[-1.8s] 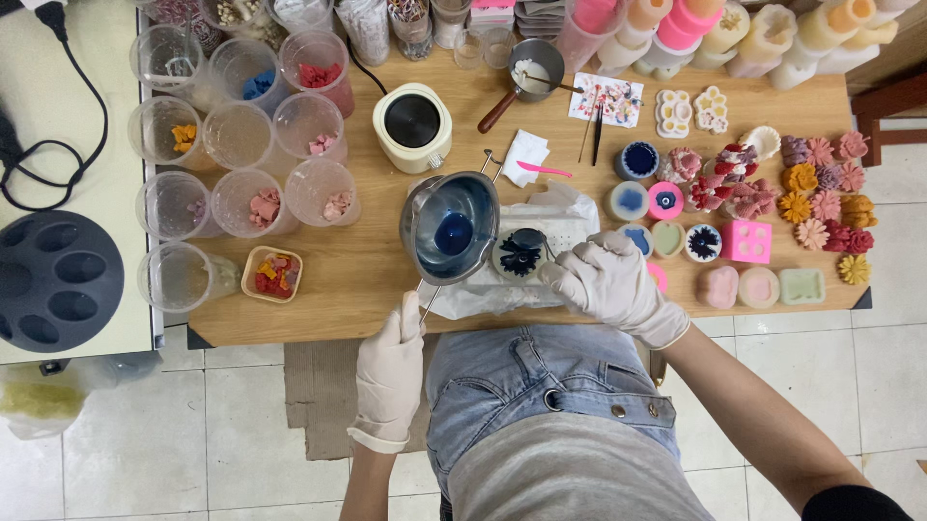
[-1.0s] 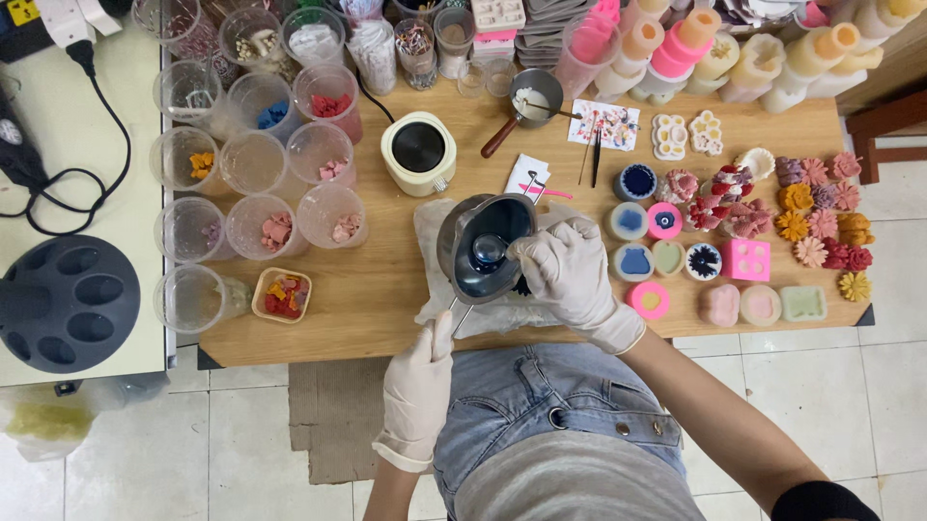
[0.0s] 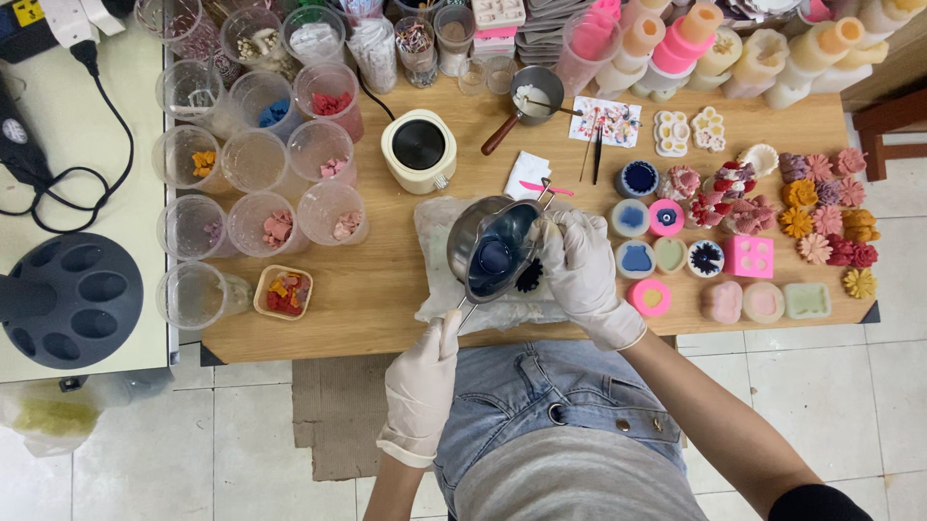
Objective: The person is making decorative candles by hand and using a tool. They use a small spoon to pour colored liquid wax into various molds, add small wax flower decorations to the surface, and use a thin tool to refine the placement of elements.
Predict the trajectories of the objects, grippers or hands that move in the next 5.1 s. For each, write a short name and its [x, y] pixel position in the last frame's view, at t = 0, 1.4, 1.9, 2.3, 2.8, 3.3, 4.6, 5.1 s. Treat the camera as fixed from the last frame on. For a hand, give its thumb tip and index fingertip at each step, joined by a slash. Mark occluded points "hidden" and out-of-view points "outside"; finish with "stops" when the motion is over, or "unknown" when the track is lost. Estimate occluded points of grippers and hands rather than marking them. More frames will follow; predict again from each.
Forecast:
steel melting pot with wire handle: [494, 247] [451, 249] [449, 253] [446, 253] [452, 192] [421, 156] [431, 130] [431, 130]
small metal spoon: [495, 256] [521, 272] [515, 276] [518, 275] [509, 197] [448, 123] [419, 120] [418, 128]
left hand: [456, 326]/[449, 320] [418, 339]/[414, 324] [416, 340]/[415, 324] [414, 335]/[412, 330] [419, 267]/[432, 274] [403, 212]/[432, 237] [415, 205]/[420, 217] [334, 183]/[324, 171]
right hand: [545, 229]/[542, 231] [558, 285]/[547, 284] [546, 305]/[530, 297] [573, 279]/[562, 278] [590, 150]/[576, 167] [468, 99]/[462, 103] [448, 103]/[448, 96] [471, 105]/[474, 92]

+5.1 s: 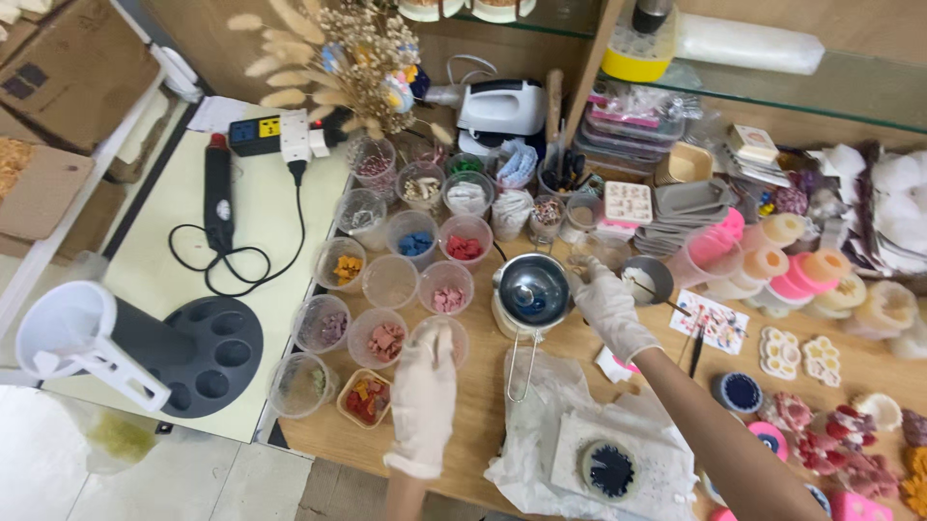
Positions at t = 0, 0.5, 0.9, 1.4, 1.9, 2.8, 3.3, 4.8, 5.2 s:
left hand: [447, 333]/[440, 318] [415, 227]/[416, 226] [414, 234]/[416, 232] [413, 232]/[414, 232] [414, 229]/[413, 228] [533, 271]/[523, 274] [410, 230]/[409, 230] [424, 238]/[418, 234] [425, 240]/[417, 236]
right hand: [571, 277]/[576, 266] [596, 271]/[605, 259] [600, 276]/[602, 259] [595, 284]/[595, 272] [602, 284]/[599, 273] [618, 294]/[611, 284] [625, 299]/[620, 288] [619, 311]/[612, 301] [624, 314]/[615, 305]

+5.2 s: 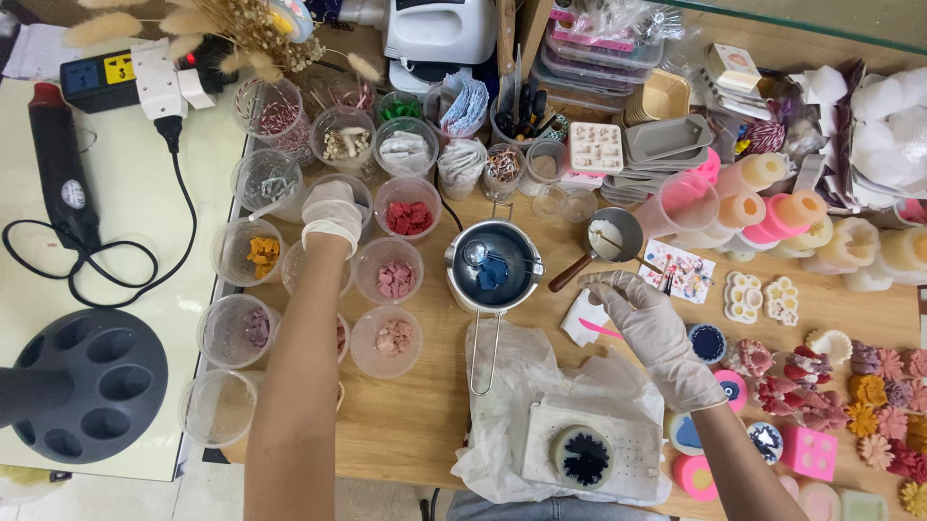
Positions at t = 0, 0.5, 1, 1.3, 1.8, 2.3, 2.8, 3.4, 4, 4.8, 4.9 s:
left hand: [358, 207]/[347, 202] [340, 203]/[334, 198] [486, 255]/[487, 248] [518, 281]/[515, 276] [464, 271]/[465, 267] [338, 183]/[324, 188] [352, 197]/[341, 194] [340, 197]/[339, 189] [339, 186]/[328, 196] [478, 323]/[457, 306] [482, 379]/[461, 353]
right hand: [599, 294]/[588, 282] [609, 298]/[597, 288] [609, 304]/[600, 293] [560, 294]/[560, 271] [503, 273]/[505, 259] [603, 271]/[596, 258] [622, 288]/[611, 269] [624, 286]/[614, 279] [646, 311]/[633, 297] [672, 448]/[677, 395] [642, 476]/[647, 420]

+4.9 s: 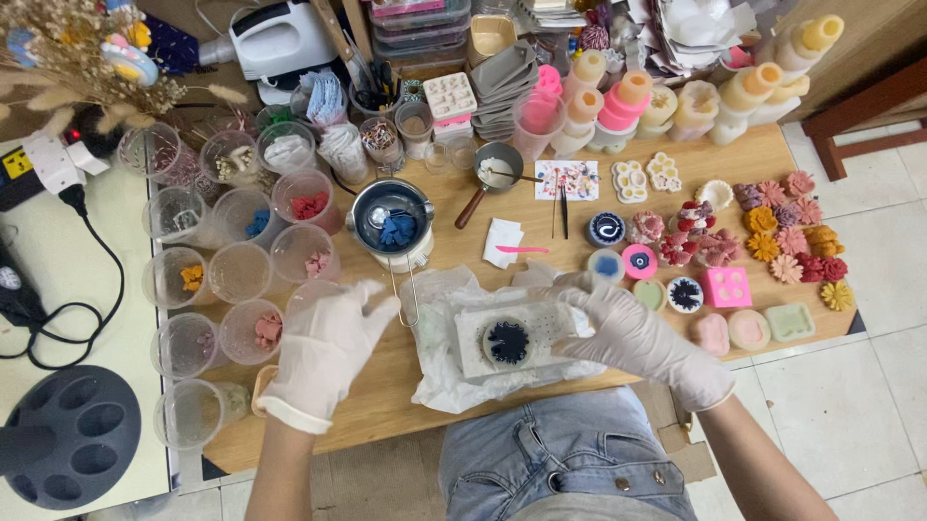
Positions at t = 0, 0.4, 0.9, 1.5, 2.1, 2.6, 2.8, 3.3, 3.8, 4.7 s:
round pink mold with yellow center: [639, 340] [639, 340] [639, 340] [639, 340] [665, 346] [684, 335] [687, 331] [676, 329] stops
left hand: [395, 301]/[377, 291] [447, 383]/[430, 360] [636, 455]/[600, 398] [674, 415]/[654, 387] [531, 438]/[534, 433] [523, 429]/[531, 427] [519, 427]/[519, 427] [536, 418]/[530, 400] [487, 421]/[479, 409] [469, 428]/[463, 427]
right hand: [567, 341]/[557, 294] [523, 379]/[477, 338] [580, 266]/[555, 246] [658, 321]/[671, 306] [644, 353]/[680, 336] [672, 349]/[705, 317] [669, 345]/[705, 316] [684, 334]/[704, 302] [520, 390]/[494, 314] [505, 377]/[473, 340]

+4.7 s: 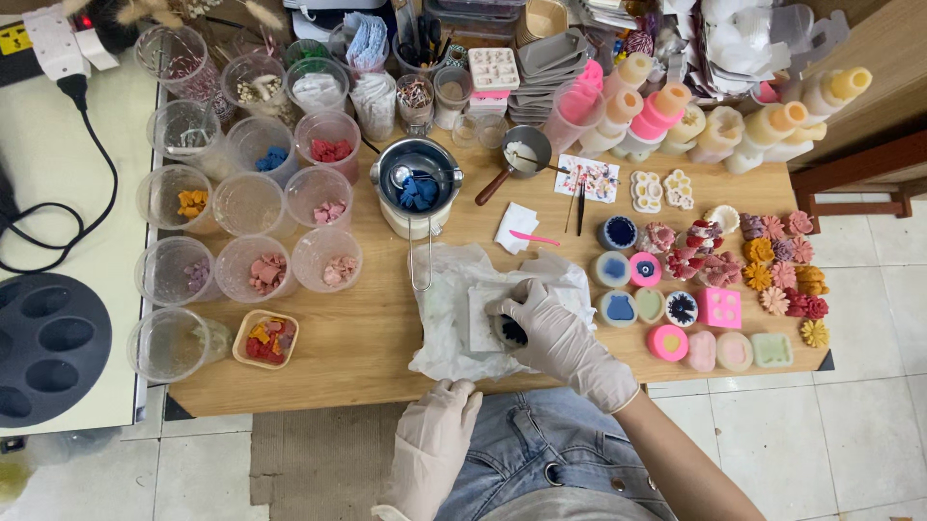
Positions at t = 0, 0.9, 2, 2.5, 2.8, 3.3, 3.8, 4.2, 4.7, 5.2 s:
round translucent flower mold with dark blue wax: [511, 327] [549, 322] [626, 352] [615, 353] [612, 352] [615, 350] [617, 348] [627, 345] stops
left hand: [478, 394]/[468, 394] [481, 396]/[472, 388] [478, 385]/[469, 373] [486, 382]/[480, 365] [489, 382]/[482, 366] [487, 384]/[477, 371] [485, 385]/[476, 373] [474, 387]/[464, 372] [475, 386]/[467, 371] [421, 394]/[424, 374]
right hand: [515, 354]/[491, 311] [552, 344]/[536, 304] [631, 367]/[624, 328] [620, 368]/[617, 332] [615, 373]/[610, 334] [622, 363]/[611, 334] [622, 366]/[610, 334] [649, 373]/[653, 320] [686, 323]/[693, 299] [882, 320]/[795, 283]

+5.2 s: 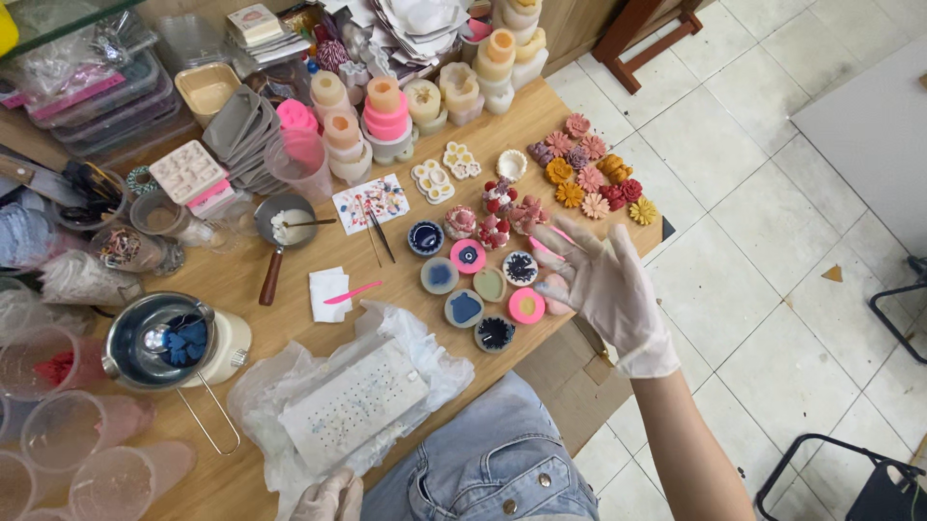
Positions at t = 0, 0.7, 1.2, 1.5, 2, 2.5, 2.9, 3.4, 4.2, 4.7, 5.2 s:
thin pink plastic spatula: [352, 292] [352, 292] [382, 275] [349, 297] [220, 380] [181, 460] [161, 392] [153, 343] [147, 324] [132, 320] [134, 337]
left hand: [355, 490]/[346, 469] [360, 456]/[357, 433] [365, 278]/[369, 277] [378, 274]/[379, 272] [223, 412]/[263, 384] [226, 483]/[186, 456] [221, 419]/[172, 393] [222, 366]/[169, 344] [204, 340]/[173, 332] [220, 331]/[205, 334] [182, 369]/[160, 348]
right hand: [618, 224]/[550, 220] [593, 266]/[494, 303] [590, 217]/[509, 260] [566, 207]/[489, 253] [519, 239]/[429, 340] outside [184, 469]/[239, 488] [159, 374]/[211, 415] [179, 349]/[213, 386] [146, 362]/[191, 387] [147, 370]/[228, 359]

